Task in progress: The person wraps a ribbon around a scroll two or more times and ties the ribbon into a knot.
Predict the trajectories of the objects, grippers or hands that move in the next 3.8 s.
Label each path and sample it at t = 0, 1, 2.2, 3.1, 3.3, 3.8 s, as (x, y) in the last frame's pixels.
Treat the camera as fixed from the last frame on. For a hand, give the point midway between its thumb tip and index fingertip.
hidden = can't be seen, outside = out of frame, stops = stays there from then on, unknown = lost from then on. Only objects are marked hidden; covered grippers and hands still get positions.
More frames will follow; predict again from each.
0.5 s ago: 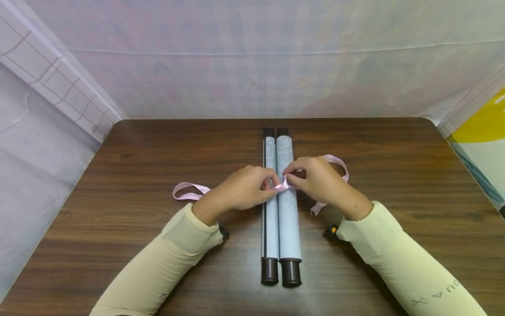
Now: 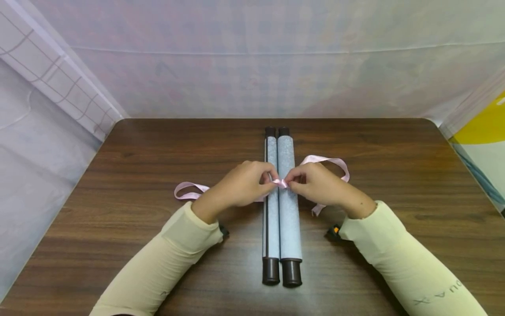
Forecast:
right hand: (285, 185) (290, 182) (294, 170) (301, 176) (302, 173) unknown

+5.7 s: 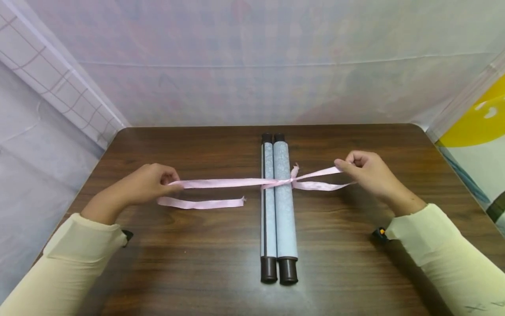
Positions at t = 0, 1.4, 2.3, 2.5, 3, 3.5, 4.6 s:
left hand: (182, 188) (172, 187) (165, 188) (164, 189) (163, 191) (177, 182) (246, 180)
right hand: (339, 168) (355, 164) (362, 173) (360, 173) (359, 175) (355, 172) (313, 176)

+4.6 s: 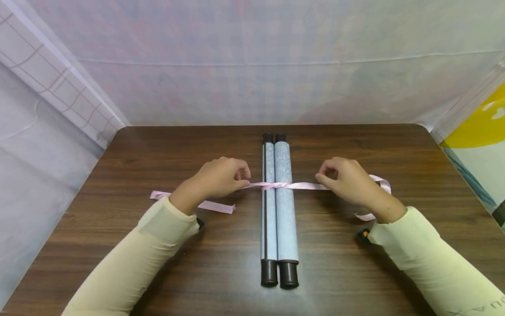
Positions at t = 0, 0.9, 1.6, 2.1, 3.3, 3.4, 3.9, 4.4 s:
left hand: (247, 181) (253, 189) (253, 186) (255, 184) (259, 182) stops
right hand: (315, 177) (315, 181) (324, 177) (347, 189) (370, 216) (367, 215) (346, 200) unknown

